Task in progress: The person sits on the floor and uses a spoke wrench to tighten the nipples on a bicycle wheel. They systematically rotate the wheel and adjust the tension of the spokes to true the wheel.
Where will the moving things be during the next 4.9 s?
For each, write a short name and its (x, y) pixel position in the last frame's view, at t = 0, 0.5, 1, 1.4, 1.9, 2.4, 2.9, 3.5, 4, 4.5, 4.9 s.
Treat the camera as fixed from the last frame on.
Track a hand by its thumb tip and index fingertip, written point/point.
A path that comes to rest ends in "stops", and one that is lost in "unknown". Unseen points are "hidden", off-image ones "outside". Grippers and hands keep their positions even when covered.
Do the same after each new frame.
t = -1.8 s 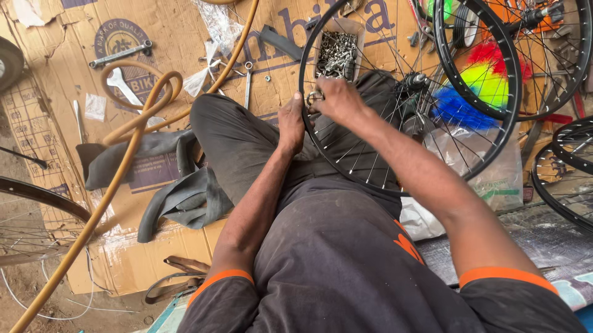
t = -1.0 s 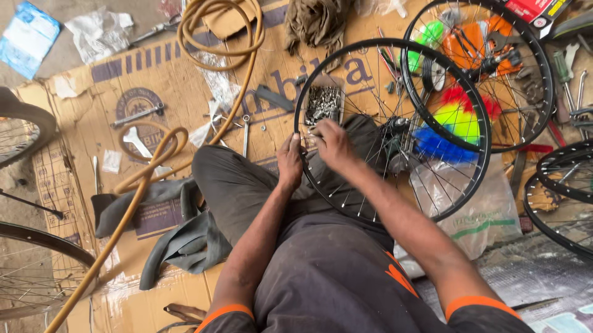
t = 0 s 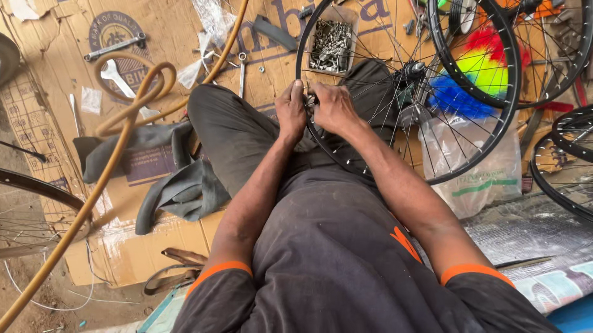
black spoked bicycle wheel: (408, 79) (408, 75) (412, 86) (417, 84) (414, 83) (412, 85) (412, 90) (411, 82) (410, 87) (410, 91) (407, 87)
small round metal spoke wrench: (310, 100) (313, 98) (318, 95) (317, 97) (313, 99) (318, 95) (328, 98) (327, 88) (316, 111) stops
right hand: (319, 104)/(314, 92) (322, 101)/(322, 96) (332, 96)/(326, 92) (321, 89)/(317, 85) (316, 90)/(317, 95) (321, 103)/(317, 86) (332, 96)/(326, 92) (329, 99)/(330, 90) (319, 112)/(314, 102) (321, 122)/(317, 103) (322, 112)/(325, 104)

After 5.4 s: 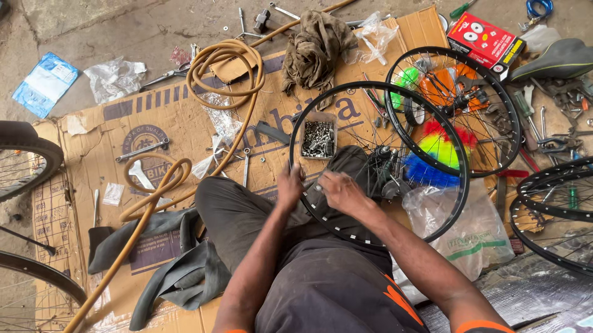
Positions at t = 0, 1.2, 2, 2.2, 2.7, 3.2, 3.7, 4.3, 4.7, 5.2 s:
black spoked bicycle wheel: (380, 163) (394, 161) (392, 163) (391, 165) (393, 163) stops
small round metal spoke wrench: (319, 188) (309, 179) (313, 180) (313, 182) (314, 178) (320, 182) (313, 190) (312, 190) (315, 186) (323, 169)
left hand: (297, 162)/(299, 162) (299, 168)/(308, 177) (299, 169)/(306, 179) (299, 170)/(309, 176) (300, 167)/(308, 174) (298, 168)/(306, 177) (299, 168)/(306, 179) (300, 169)/(305, 176) (304, 179)/(308, 180) (298, 171)/(312, 176)
right hand: (324, 184)/(322, 182) (307, 170)/(314, 175) (321, 184)/(319, 179) (322, 181)/(320, 179) (320, 179)/(322, 173) (331, 187)/(323, 184) (316, 194)/(310, 180) (325, 188)/(320, 187) (318, 193)/(320, 188) (330, 168)/(328, 165)

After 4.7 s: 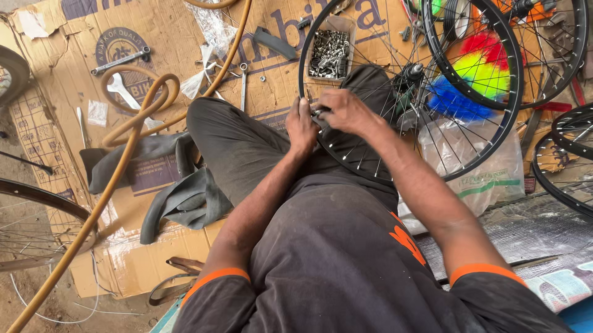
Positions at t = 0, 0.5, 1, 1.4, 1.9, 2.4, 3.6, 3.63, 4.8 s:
small round metal spoke wrench: (317, 109) (326, 89) (316, 98) (332, 105) (318, 106) (317, 109) (311, 103) (311, 103) (333, 88)
left hand: (304, 102)/(309, 103) (298, 92)/(314, 98) (300, 90)/(314, 96) (300, 87)/(312, 97) (301, 89)/(312, 101) (301, 89)/(313, 101) (296, 91)/(307, 100) (296, 91)/(307, 100) (308, 78)/(316, 86)
right hand: (320, 117)/(322, 112) (335, 88)/(332, 85) (319, 98)/(319, 89) (336, 107)/(337, 101) (321, 116)/(317, 100) (330, 112)/(326, 107) (310, 92)/(310, 91) (310, 96)/(309, 91) (343, 91)/(338, 86)

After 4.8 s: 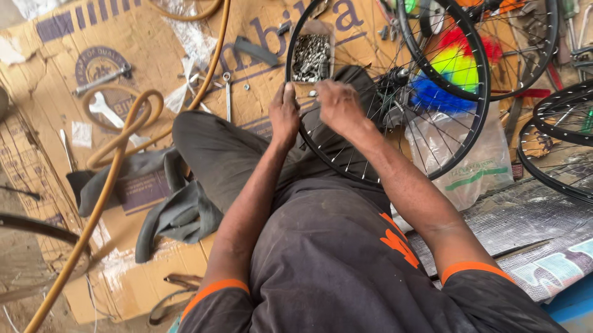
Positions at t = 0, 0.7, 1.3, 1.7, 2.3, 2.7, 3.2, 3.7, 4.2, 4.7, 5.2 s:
black spoked bicycle wheel: (388, 81) (389, 74) (388, 77) (388, 80) (394, 75) (390, 75) (392, 77) (389, 75) (394, 76) (387, 102) (390, 101)
small round metal spoke wrench: (313, 94) (295, 100) (298, 97) (307, 101) (298, 105) (296, 99) (297, 104) (294, 106) (297, 106) (302, 115) (303, 98)
left hand: (287, 86)/(296, 94) (281, 91)/(292, 101) (280, 92)/(295, 97) (282, 94)/(294, 105) (281, 95)/(295, 104) (282, 96)/(295, 107) (282, 97)/(295, 106) (277, 99)/(296, 104) (279, 101)/(293, 109) (288, 98)/(295, 105) (288, 94)/(299, 106)
right hand: (324, 97)/(319, 93) (302, 91)/(300, 91) (302, 108)/(300, 87) (315, 103)/(311, 101) (305, 104)/(299, 95) (306, 96)/(301, 91) (306, 95)/(298, 89) (295, 111)/(289, 92) (301, 107)/(304, 101) (321, 108)/(313, 104) (308, 100)/(307, 95)

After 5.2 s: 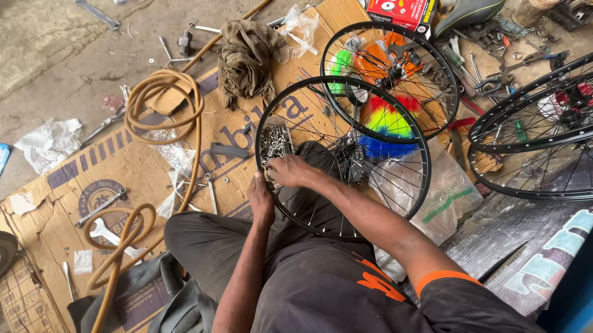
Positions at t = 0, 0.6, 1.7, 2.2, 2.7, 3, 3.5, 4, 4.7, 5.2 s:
black spoked bicycle wheel: (343, 157) (345, 153) (341, 156) (342, 158) (340, 145) (337, 148) (345, 146) (345, 143) (337, 150) (340, 142)
small round metal spoke wrench: (271, 172) (273, 169) (272, 173) (272, 177) (269, 170) (283, 162) (282, 185) (282, 186) (296, 178) (275, 178)
right hand: (275, 173)/(275, 169) (278, 168)/(275, 163) (276, 171)/(276, 171) (272, 180)/(265, 172) (263, 162)/(277, 162) (278, 162)/(282, 160) (283, 184)/(278, 178) (287, 188)/(280, 177) (293, 178)/(295, 172) (276, 175)/(279, 174)

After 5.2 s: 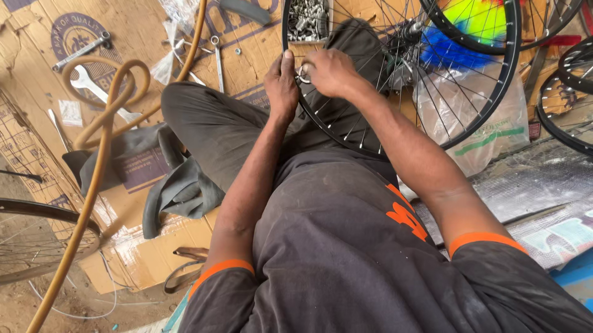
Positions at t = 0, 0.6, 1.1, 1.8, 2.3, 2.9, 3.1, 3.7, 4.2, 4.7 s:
black spoked bicycle wheel: (401, 39) (400, 43) (401, 38) (406, 34) (405, 30) (392, 33) (392, 35) (396, 29) (400, 47) (352, 51)
small round metal spoke wrench: (304, 73) (302, 76) (298, 79) (297, 77) (311, 63) (287, 89) (285, 91) (282, 92) (295, 86) (371, 40)
left hand: (286, 56)/(295, 68) (286, 57)/(296, 73) (284, 61)/(295, 68) (281, 62)/(294, 77) (278, 63)/(292, 73) (264, 67)/(276, 68) (262, 67)/(277, 68) (267, 70)/(265, 68) (285, 81)/(277, 64) (326, 84)/(310, 70)
right hand: (306, 69)/(309, 69) (303, 88)/(307, 83) (308, 93)/(311, 77) (300, 81)/(305, 79) (304, 63)/(315, 62) (302, 82)/(297, 81) (301, 88)/(293, 82) (291, 90)/(288, 87) (304, 83)/(301, 80) (370, 40)/(376, 39)

